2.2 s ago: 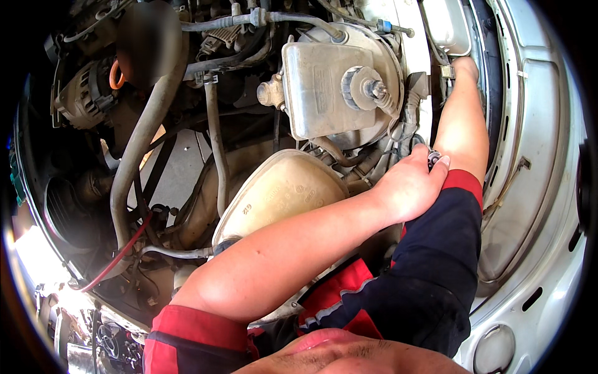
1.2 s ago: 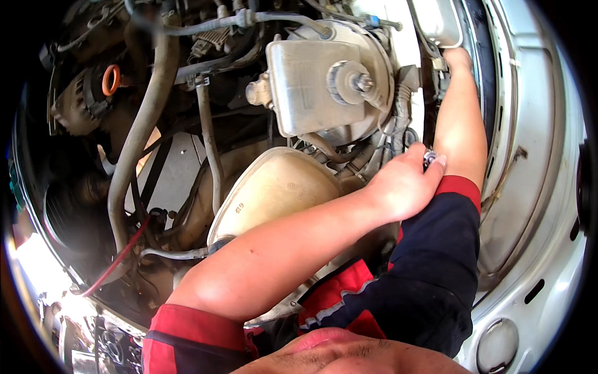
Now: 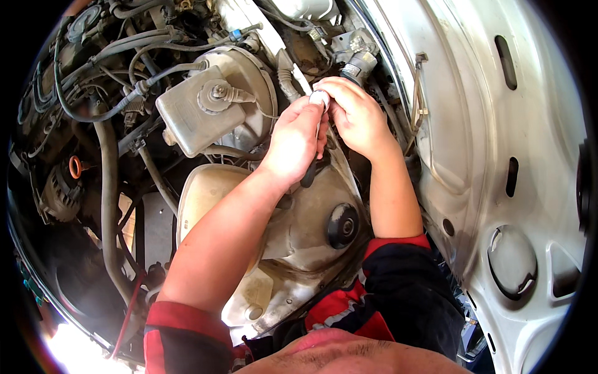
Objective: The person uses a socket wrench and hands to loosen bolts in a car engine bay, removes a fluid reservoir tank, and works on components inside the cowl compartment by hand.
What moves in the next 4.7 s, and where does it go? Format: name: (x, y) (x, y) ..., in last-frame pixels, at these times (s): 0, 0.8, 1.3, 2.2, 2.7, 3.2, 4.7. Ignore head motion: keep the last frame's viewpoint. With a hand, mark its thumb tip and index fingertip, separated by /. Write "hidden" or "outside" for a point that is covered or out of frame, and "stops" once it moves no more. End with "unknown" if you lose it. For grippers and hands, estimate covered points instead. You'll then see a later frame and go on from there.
chrome ratchet wrench with dark green grip: (316, 145) (319, 111) (324, 108) (316, 108) (321, 105) (319, 114) (322, 115)
left hand: (317, 100)/(327, 117) (325, 107)/(332, 123) (323, 106)/(330, 120) (313, 106)/(319, 114) (320, 103)/(325, 111) (316, 108)/(321, 124) (310, 113)/(326, 124)
right hand: (334, 102)/(319, 86) (337, 15)/(343, 16) (339, 18)/(346, 23) (335, 20)/(341, 23) (341, 18)/(346, 22) (348, 19)/(356, 21) (342, 21)/(351, 19)

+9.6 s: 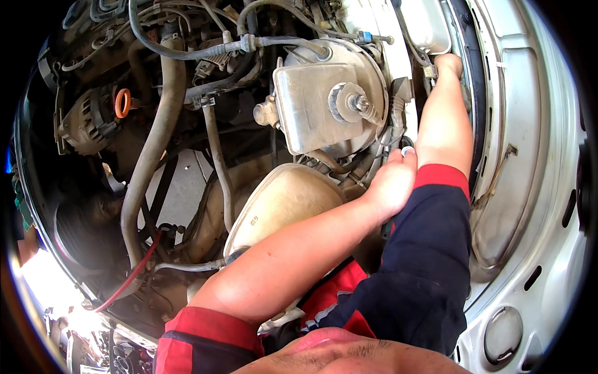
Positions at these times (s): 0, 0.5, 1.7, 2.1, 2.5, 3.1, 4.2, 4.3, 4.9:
chrome ratchet wrench with dark green grip: (407, 151) (415, 151) (397, 195) (396, 205) (404, 174) (441, 173) hidden hidden hidden
deep metal socket: hidden hidden (425, 176) (432, 162) (438, 146) (428, 131) hidden hidden hidden
left hand: (409, 150)/(406, 161) (415, 148)/(409, 159) (424, 163)/(429, 182) (430, 181)/(427, 201) (422, 138)/(432, 141) (422, 135)/(415, 130) (411, 181)/(403, 169) (411, 182)/(402, 169) (407, 185)/(399, 174)
right hand: (440, 58)/(444, 61) (444, 51)/(444, 52) (422, 183)/(430, 174) (428, 193)/(435, 182) (409, 194)/(438, 173) (445, 201)/(443, 179) (452, 80)/(461, 78) (454, 77)/(460, 77) (457, 79)/(460, 77)

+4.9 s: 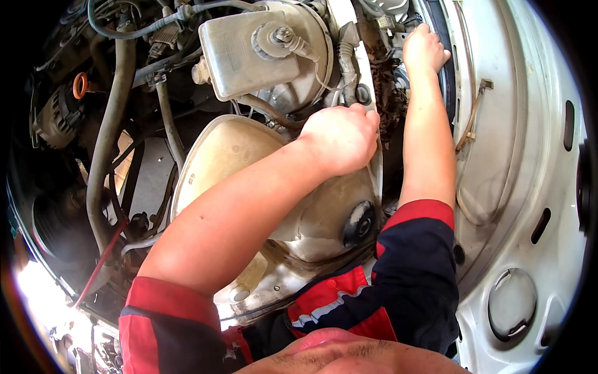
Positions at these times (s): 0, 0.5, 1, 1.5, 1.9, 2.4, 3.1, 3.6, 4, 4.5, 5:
right hand: (418, 34)/(423, 32) (416, 27)/(422, 25) (405, 22)/(412, 24) (399, 6)/(405, 9) outside/(406, 2) (418, 27)/(427, 21) outside/(386, 4) (409, 30)/(415, 30) (392, 2)/(398, 7) (400, 25)/(412, 26) (399, 14)/(412, 18)

